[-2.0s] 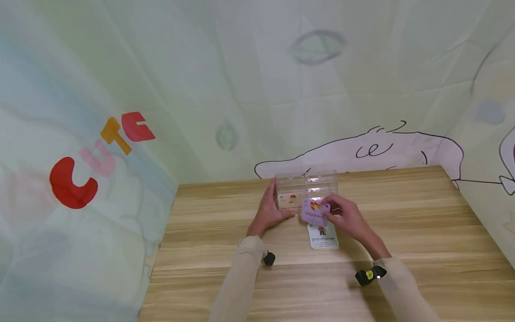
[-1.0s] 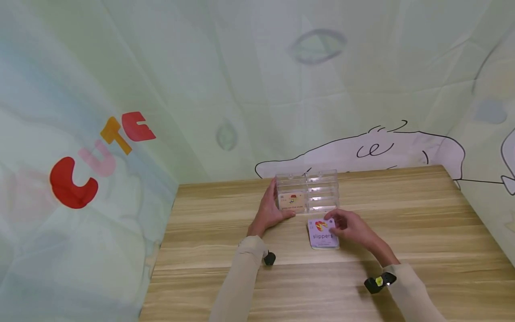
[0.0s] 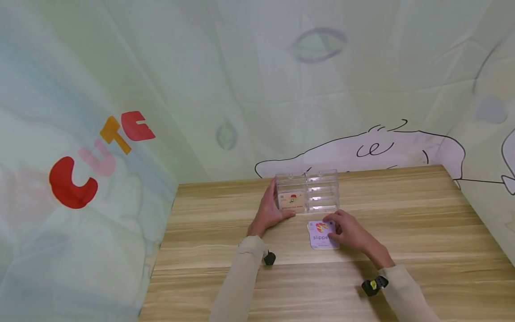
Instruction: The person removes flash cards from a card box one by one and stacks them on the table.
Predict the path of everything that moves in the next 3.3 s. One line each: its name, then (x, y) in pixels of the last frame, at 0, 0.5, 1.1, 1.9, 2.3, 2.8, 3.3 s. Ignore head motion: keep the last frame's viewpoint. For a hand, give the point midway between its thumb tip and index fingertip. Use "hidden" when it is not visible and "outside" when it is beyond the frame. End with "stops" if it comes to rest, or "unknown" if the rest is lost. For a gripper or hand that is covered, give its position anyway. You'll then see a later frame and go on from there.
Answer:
right hand: (315, 227) (315, 228) (314, 228) (316, 219) (311, 210) (299, 203) (292, 202)

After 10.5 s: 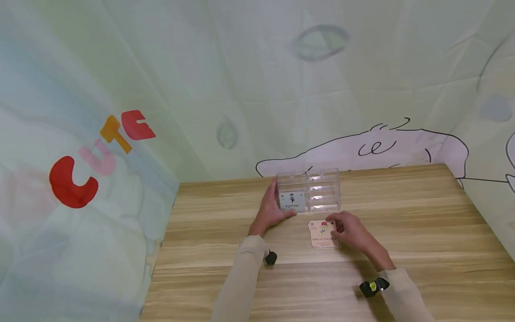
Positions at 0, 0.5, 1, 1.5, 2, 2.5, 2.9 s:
right hand: (318, 226) (318, 226) (318, 226) (318, 227) (319, 224) (312, 211) (301, 204)

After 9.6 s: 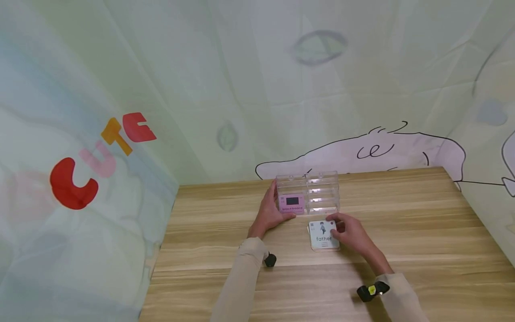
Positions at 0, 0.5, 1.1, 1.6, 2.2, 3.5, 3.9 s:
right hand: (317, 225) (316, 226) (315, 227) (315, 227) (316, 225) (295, 203) (293, 202)

